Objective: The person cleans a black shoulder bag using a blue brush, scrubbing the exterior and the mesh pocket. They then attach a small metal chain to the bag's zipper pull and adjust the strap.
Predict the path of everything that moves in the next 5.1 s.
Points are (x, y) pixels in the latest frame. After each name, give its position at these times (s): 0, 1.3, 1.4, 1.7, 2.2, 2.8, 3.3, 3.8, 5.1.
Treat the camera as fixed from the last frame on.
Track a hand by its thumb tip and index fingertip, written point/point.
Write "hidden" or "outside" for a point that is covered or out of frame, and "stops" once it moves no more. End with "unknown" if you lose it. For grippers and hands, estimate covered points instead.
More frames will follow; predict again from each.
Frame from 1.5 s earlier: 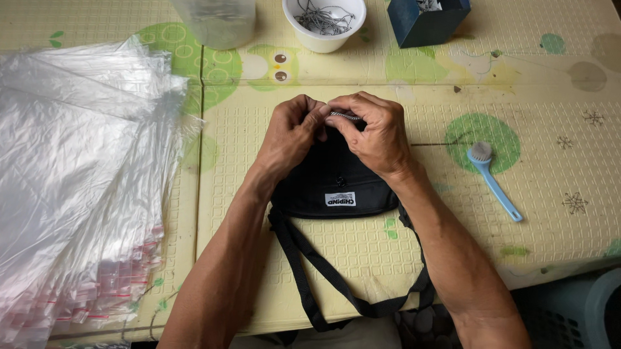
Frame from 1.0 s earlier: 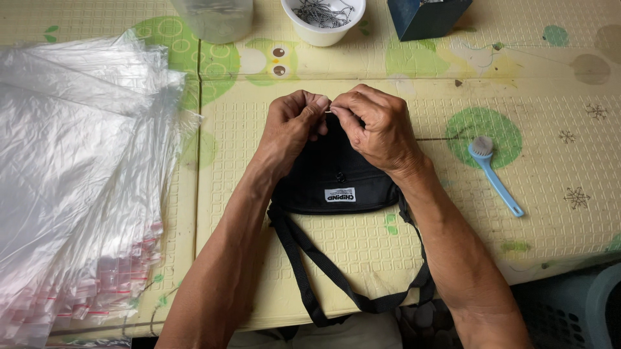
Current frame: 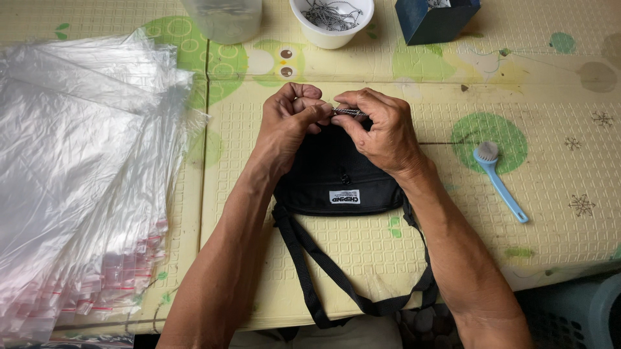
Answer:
small metal ball chain: (343, 112) (334, 110) (335, 110) (338, 104) (337, 112) (359, 113) (444, 149) hidden hidden
left hand: (331, 106)/(316, 97) (328, 110)/(318, 99) (328, 107)/(318, 97) (329, 98)/(313, 86) (337, 103)/(320, 89) (337, 106)/(323, 92) (362, 151)/(359, 140) (358, 168)/(358, 160) (334, 220)/(334, 208)
right hand: (334, 112)/(334, 100) (339, 105)/(335, 109) (338, 105)/(337, 108) (346, 99)/(341, 104) (343, 102)/(340, 108) (344, 107)/(345, 109) (415, 136)/(414, 138) (440, 241)/(437, 240) (442, 233)/(437, 235)

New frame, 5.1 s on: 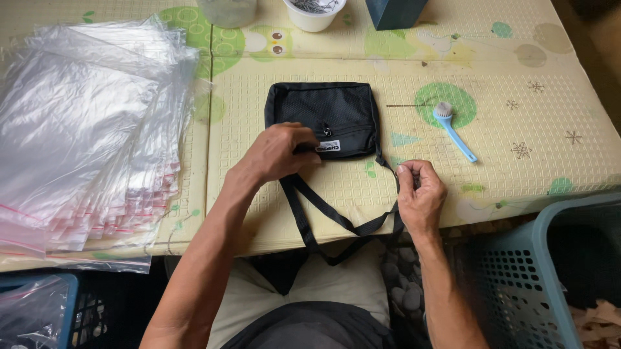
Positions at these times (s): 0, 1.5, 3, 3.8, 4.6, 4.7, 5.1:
left hand: (318, 158)/(318, 148) (315, 142)/(311, 139) (313, 145)/(312, 145) stops
right hand: (406, 166)/(402, 168) (347, 163)/(351, 157) (343, 147)/(354, 156) (355, 148)/(366, 126) (360, 160)/(376, 147) (356, 166)/(377, 152) (362, 140)/(366, 116)

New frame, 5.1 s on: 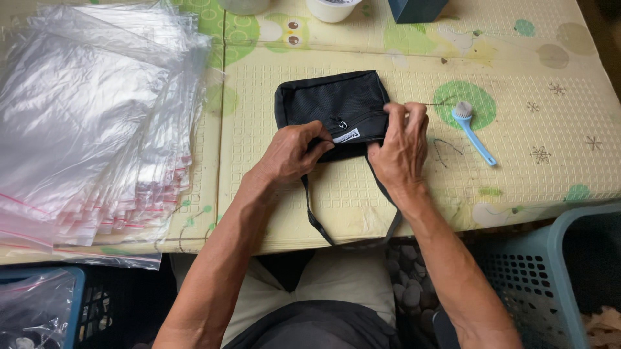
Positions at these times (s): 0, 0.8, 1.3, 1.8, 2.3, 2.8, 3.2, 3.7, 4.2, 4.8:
black shoulder bag with strap: (335, 115) (333, 112) (332, 110) (333, 112) (328, 111) (324, 109) (326, 110) (325, 110) (321, 107) (321, 107)
left hand: (328, 145)/(330, 141) (325, 148)/(329, 141) (325, 154)/(331, 144) (325, 153)/(331, 142) (327, 150)/(334, 142) (328, 151)/(333, 141) (326, 149)/(334, 140) (329, 157)/(340, 150) (318, 170)/(341, 148) (326, 171)/(342, 148)
right hand: (381, 139)/(388, 114) (372, 170)/(379, 167) (393, 129)/(394, 107) (376, 155)/(395, 143) (376, 116)/(369, 94) (365, 124)/(387, 94) (377, 134)/(385, 130) (360, 142)/(366, 141) (371, 120)/(367, 123) (350, 147)/(362, 139)

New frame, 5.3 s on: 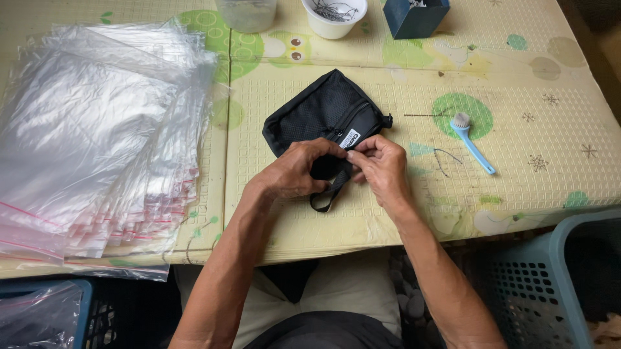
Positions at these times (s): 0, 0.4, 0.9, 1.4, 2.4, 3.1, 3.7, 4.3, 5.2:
left hand: (329, 187)/(345, 157) (329, 186)/(343, 156) (336, 185)/(343, 175) (330, 181)/(340, 169) (330, 176)/(338, 166) (323, 155)/(338, 158) (326, 155)/(341, 158) (339, 180)/(342, 152) (329, 175)/(332, 167)
right hand: (346, 153)/(355, 149) (349, 150)/(355, 149) (349, 153)/(356, 153) (371, 150)/(379, 146) (376, 111)/(380, 106) (326, 179)/(327, 183) (315, 183)/(317, 178) (361, 163)/(364, 157) (393, 142)/(397, 135)

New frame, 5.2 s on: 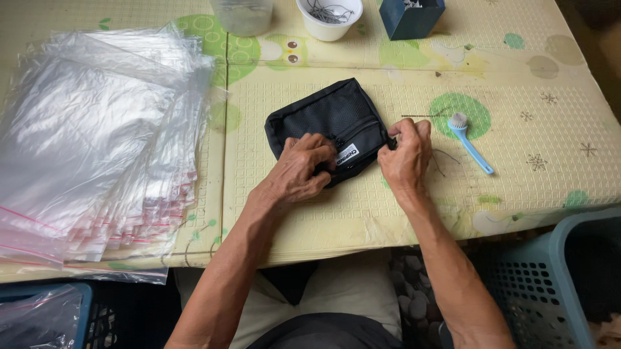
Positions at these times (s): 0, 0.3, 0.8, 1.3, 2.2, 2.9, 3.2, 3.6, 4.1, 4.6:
left hand: (327, 178)/(329, 170) (328, 177)/(330, 174) (331, 177)/(333, 172) (333, 178)/(334, 173) (357, 161)/(374, 135) (354, 156)/(368, 134) (356, 157)/(368, 134) (362, 162)/(364, 143) (368, 160)/(363, 150) (364, 156)/(361, 144)
right hand: (391, 144)/(395, 137) (385, 136)/(378, 123) (367, 116)/(367, 109) (361, 136)/(376, 108) (387, 144)/(389, 144) (358, 169)/(365, 162) (368, 166)/(373, 164) (382, 152)/(398, 142) (385, 149)/(395, 144) (389, 142)/(394, 131)

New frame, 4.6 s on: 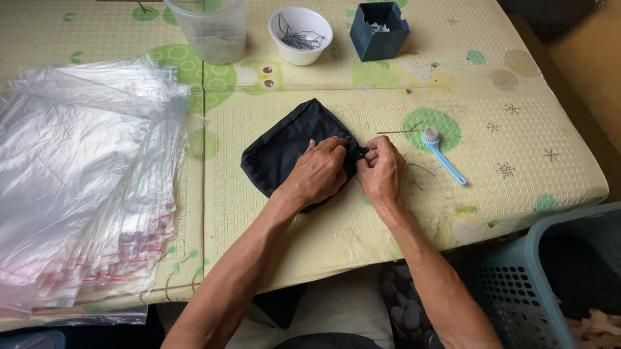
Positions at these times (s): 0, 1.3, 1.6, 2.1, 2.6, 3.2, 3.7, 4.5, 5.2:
black shoulder bag with strap: (302, 154) (299, 153) (301, 153) (299, 154) (292, 152) (288, 150) (289, 150) (288, 156) (288, 156)
small metal ball chain: (417, 172) (417, 172) (417, 172) (417, 172) (417, 172) (417, 172) (417, 168) (326, 141) (317, 133)
left hand: (342, 174)/(339, 162) (341, 170)/(337, 164) (342, 172)/(338, 169) (339, 170)/(337, 168) (327, 172)/(327, 172) (349, 182)/(349, 167) (348, 171)/(348, 158) (322, 125)/(313, 106) (313, 112)/(302, 100)
right hand: (365, 160)/(369, 149) (358, 167)/(375, 145) (359, 163)/(366, 154) (351, 167)/(351, 162) (376, 166)/(380, 154) (440, 163)/(437, 159) (410, 171)/(418, 166) (320, 126)/(320, 130) (316, 121)/(316, 124)

